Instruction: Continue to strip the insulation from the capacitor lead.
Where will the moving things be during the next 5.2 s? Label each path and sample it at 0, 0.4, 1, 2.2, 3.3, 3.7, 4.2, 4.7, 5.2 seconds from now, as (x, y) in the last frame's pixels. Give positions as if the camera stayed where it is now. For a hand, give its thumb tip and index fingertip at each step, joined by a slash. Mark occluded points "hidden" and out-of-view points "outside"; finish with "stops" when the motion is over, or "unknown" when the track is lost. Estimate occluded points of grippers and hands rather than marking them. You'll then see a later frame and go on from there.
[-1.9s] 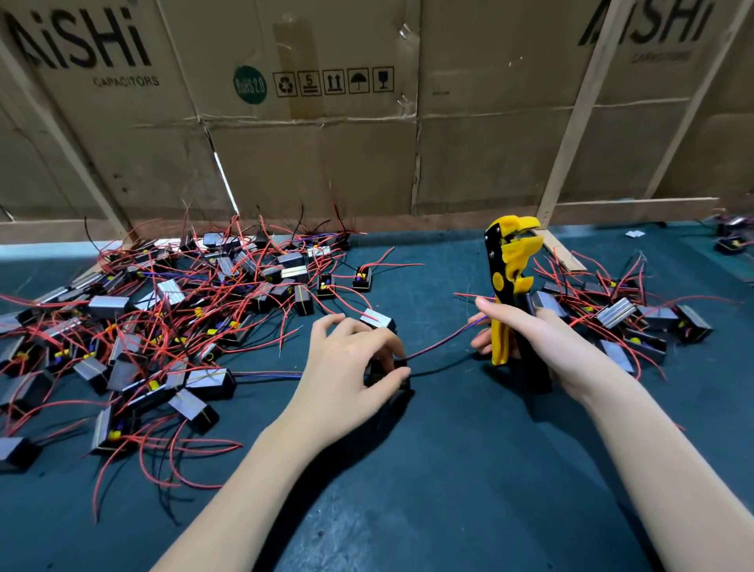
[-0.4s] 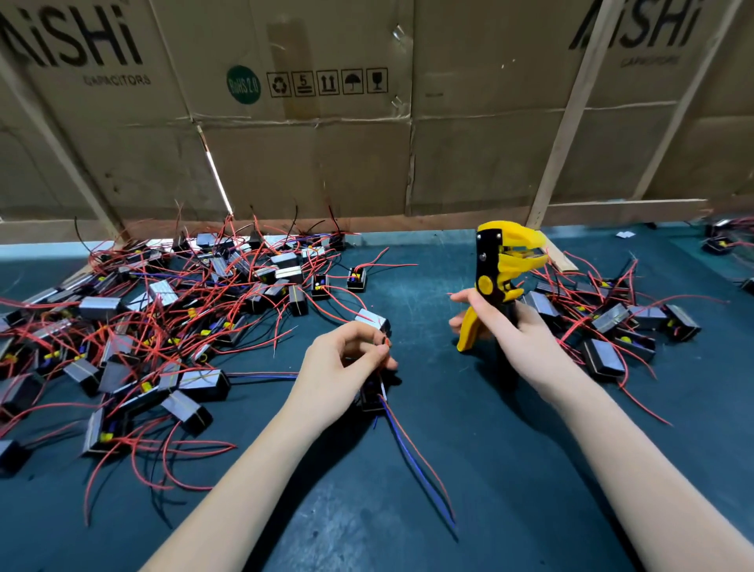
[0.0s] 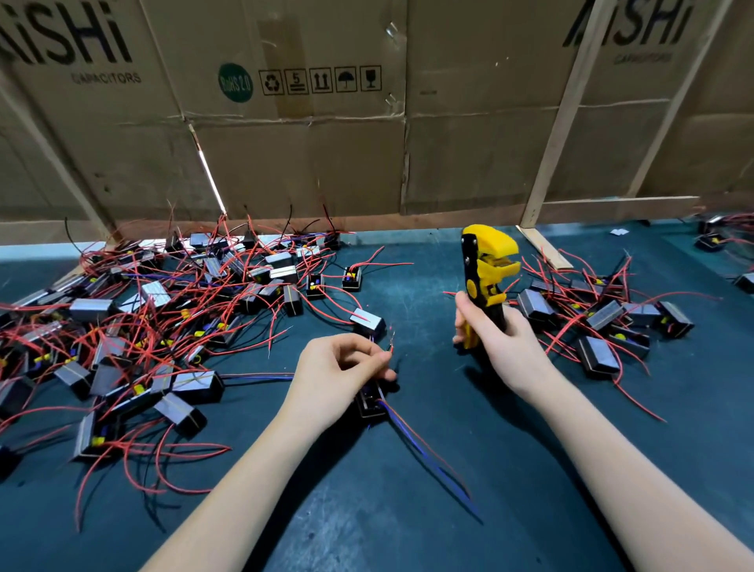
yellow and black wire stripper: (483, 287) (459, 301) (444, 307) (437, 316) (427, 329) (441, 314) (457, 312) (438, 324) (434, 328)
left hand: (386, 353)/(384, 364) (396, 349)/(396, 360) (395, 349)/(395, 358) (380, 357)/(380, 365) (379, 361)/(384, 376) (381, 359)/(384, 365) (399, 391)/(396, 390) (394, 367)/(393, 377) (391, 365)/(391, 377)
right hand: (455, 302)/(466, 330) (462, 325)/(501, 313) (456, 330)/(495, 315) (446, 339)/(485, 320) (446, 353)/(478, 345) (451, 340)/(487, 322) (460, 330)/(498, 319) (451, 342)/(483, 323) (452, 350)/(484, 342)

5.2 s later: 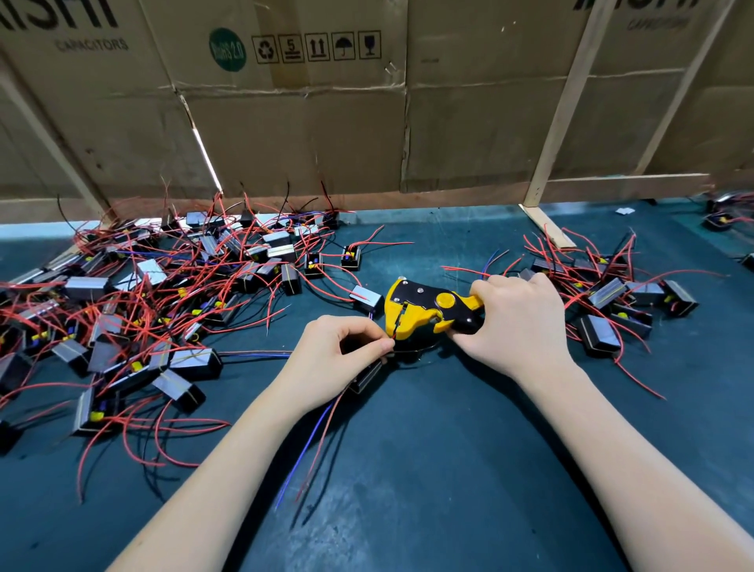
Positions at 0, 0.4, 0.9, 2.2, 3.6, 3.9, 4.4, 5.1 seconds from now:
yellow and black wire stripper: (434, 307) (441, 290) (461, 281) (445, 318) (536, 232) (537, 229) (482, 262) (468, 280)
black capacitor with red and blue leads: (366, 376) (364, 375) (368, 368) hidden (493, 287) (493, 287) hidden hidden
black capacitor with red leads: hidden hidden hidden hidden hidden hidden (369, 365) (401, 370)
left hand: (390, 343)/(390, 354) (391, 342)/(390, 355) (382, 330)/(384, 339) (298, 316)/(304, 309) (289, 291)/(281, 295) (295, 261)/(300, 258) (387, 316)/(391, 329) (386, 320)/(383, 281)
right hand: (452, 328)/(485, 319) (454, 314)/(490, 301) (466, 302)/(501, 286) (444, 347)/(471, 335) (521, 252)/(553, 242) (515, 245)/(540, 239) (469, 280)/(506, 295) (463, 299)/(499, 298)

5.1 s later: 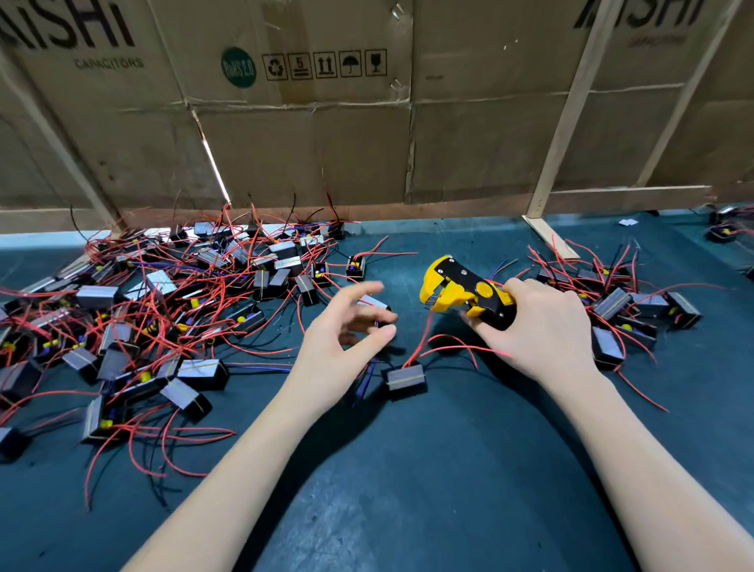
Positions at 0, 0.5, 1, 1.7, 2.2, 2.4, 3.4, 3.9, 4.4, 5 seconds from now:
yellow and black wire stripper: (471, 291) (477, 289) (475, 289) (474, 290) (474, 290) (476, 290) (484, 285) (482, 285) (464, 294) (444, 305)
black capacitor with red leads: (405, 381) (412, 374) (432, 375) (458, 370) (453, 395) (440, 385) (421, 409) (405, 382) (382, 399) (382, 399)
left hand: (390, 331)/(387, 292) (421, 362)/(378, 374) (447, 374)/(404, 375) (455, 377)/(446, 358) (470, 398)/(430, 387) (455, 389)/(420, 382) (399, 391)/(408, 388) (398, 344)/(393, 335) (405, 335)/(412, 361) (387, 328)/(396, 356)
right hand: (467, 310)/(502, 309) (471, 307)/(511, 310) (469, 308)/(509, 310) (469, 310)/(508, 310) (470, 309)/(508, 312) (470, 310)/(509, 311) (478, 305)/(516, 308) (475, 307)/(515, 309) (466, 316)/(505, 308) (453, 328)/(489, 319)

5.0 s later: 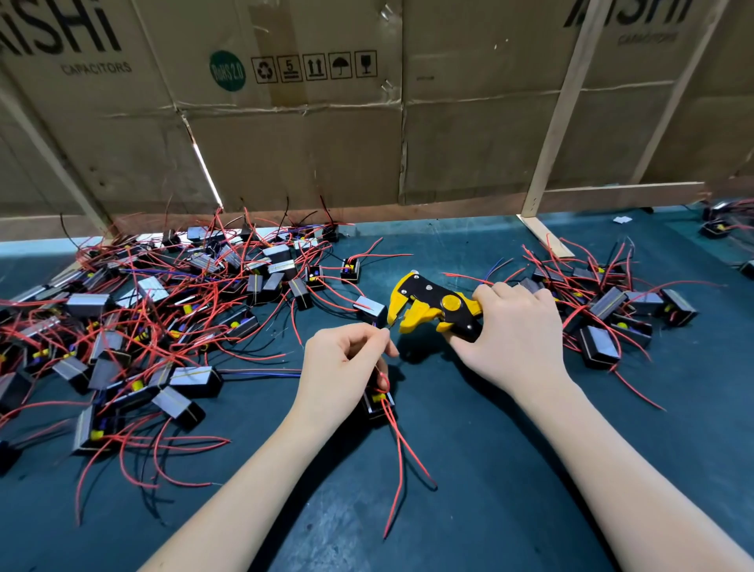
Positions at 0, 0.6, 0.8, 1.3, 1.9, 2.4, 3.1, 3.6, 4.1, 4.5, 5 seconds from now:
yellow and black wire stripper: (439, 307) (440, 308) (446, 304) (474, 283) (455, 304) (452, 308) (452, 316) (453, 310) (510, 258) (477, 315) (507, 263)
black capacitor with red leads: (377, 403) (376, 408) (386, 396) (386, 405) (366, 403) (365, 415) (364, 416) (366, 415) (501, 332) hidden hidden
left hand: (382, 332)/(391, 359) (384, 337)/(390, 365) (381, 342)/(396, 340) (406, 374)/(411, 397) (402, 364)/(379, 398) (409, 382)/(381, 410) (402, 389)/(381, 410) (404, 382)/(377, 406) (406, 362)/(394, 288) (339, 333)/(351, 296) (342, 338)/(357, 311)
right hand: (448, 330)/(484, 320) (449, 333)/(483, 335) (450, 322)/(482, 323) (471, 305)/(508, 306) (459, 323)/(493, 312) (458, 328)/(491, 317) (464, 334)/(488, 319) (469, 341)/(501, 341) (500, 276)/(532, 286) (468, 347)/(508, 345) (473, 273)/(504, 304)

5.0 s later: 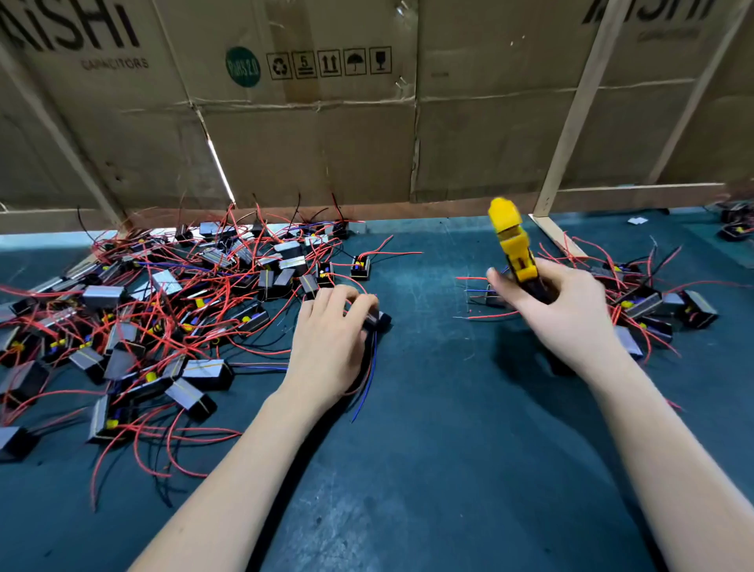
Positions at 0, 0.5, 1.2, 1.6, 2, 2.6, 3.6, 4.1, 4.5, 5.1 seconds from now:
yellow and black wire stripper: (521, 262) (474, 287) (486, 276) (482, 284) (482, 287) (466, 292) (465, 296) (463, 302) (478, 280) (471, 292)
black capacitor with red and blue leads: (377, 320) (393, 316) (373, 356) (350, 376) (360, 398) (360, 398) (363, 401) (362, 402) (359, 398) (361, 382)
left hand: (351, 335)/(367, 308) (393, 333)/(387, 315) (399, 364)/(395, 344) (374, 331)/(374, 344) (406, 339)/(404, 349) (402, 338)/(402, 353) (404, 343)/(403, 357) (401, 343)/(400, 357) (392, 334)/(404, 325) (399, 329)/(387, 369)
right hand: (486, 271)/(517, 303) (450, 312)/(433, 318) (464, 298)/(501, 320) (478, 306)/(521, 305) (484, 308)/(535, 303) (469, 314)/(517, 308) (471, 316)/(516, 304) (463, 318)/(507, 322) (479, 303)/(526, 298) (476, 316)/(520, 306)

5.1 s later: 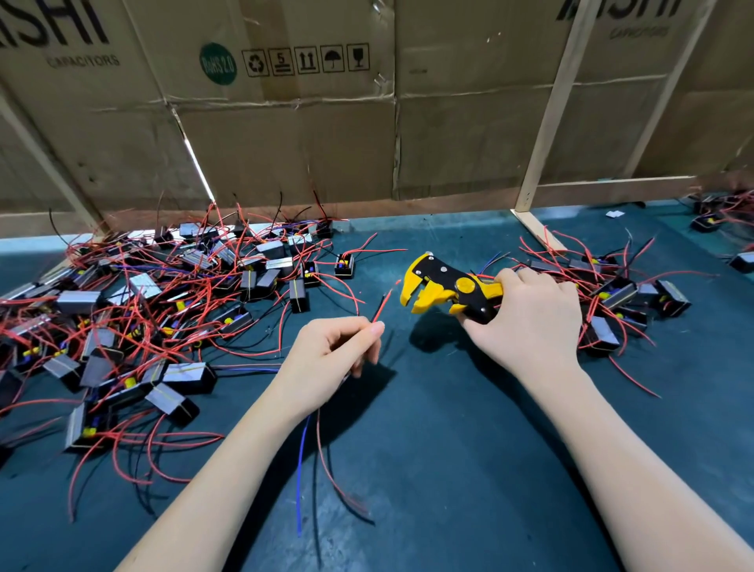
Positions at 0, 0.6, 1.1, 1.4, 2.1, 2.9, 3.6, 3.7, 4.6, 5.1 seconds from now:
yellow and black wire stripper: (454, 288) (441, 292) (441, 292) (465, 276) (417, 321) (511, 254) (456, 279) (454, 280) (467, 271) (453, 286)
black capacitor with red and blue leads: (342, 380) (344, 366) (346, 355) (347, 350) hidden hidden hidden hidden hidden hidden
black capacitor with red leads: (298, 296) (298, 296) (298, 296) (298, 296) (298, 296) (355, 333) (380, 354) (386, 358) (378, 369) (364, 380)
left hand: (381, 326)/(371, 366) (389, 339)/(367, 376) (391, 340)/(367, 379) (380, 332)/(380, 357) (307, 315)/(298, 274) (343, 313)/(339, 294) (361, 324)/(376, 323) (358, 336)/(373, 330) (388, 342)/(389, 348) (384, 337)/(382, 351)
right hand: (459, 311)/(502, 300) (446, 314)/(489, 303) (446, 311)/(489, 309) (468, 295)/(507, 285) (417, 344)/(450, 325) (477, 254)/(481, 284) (424, 296)/(442, 323) (425, 296)/(450, 323) (444, 288)/(476, 312) (452, 305)/(495, 302)

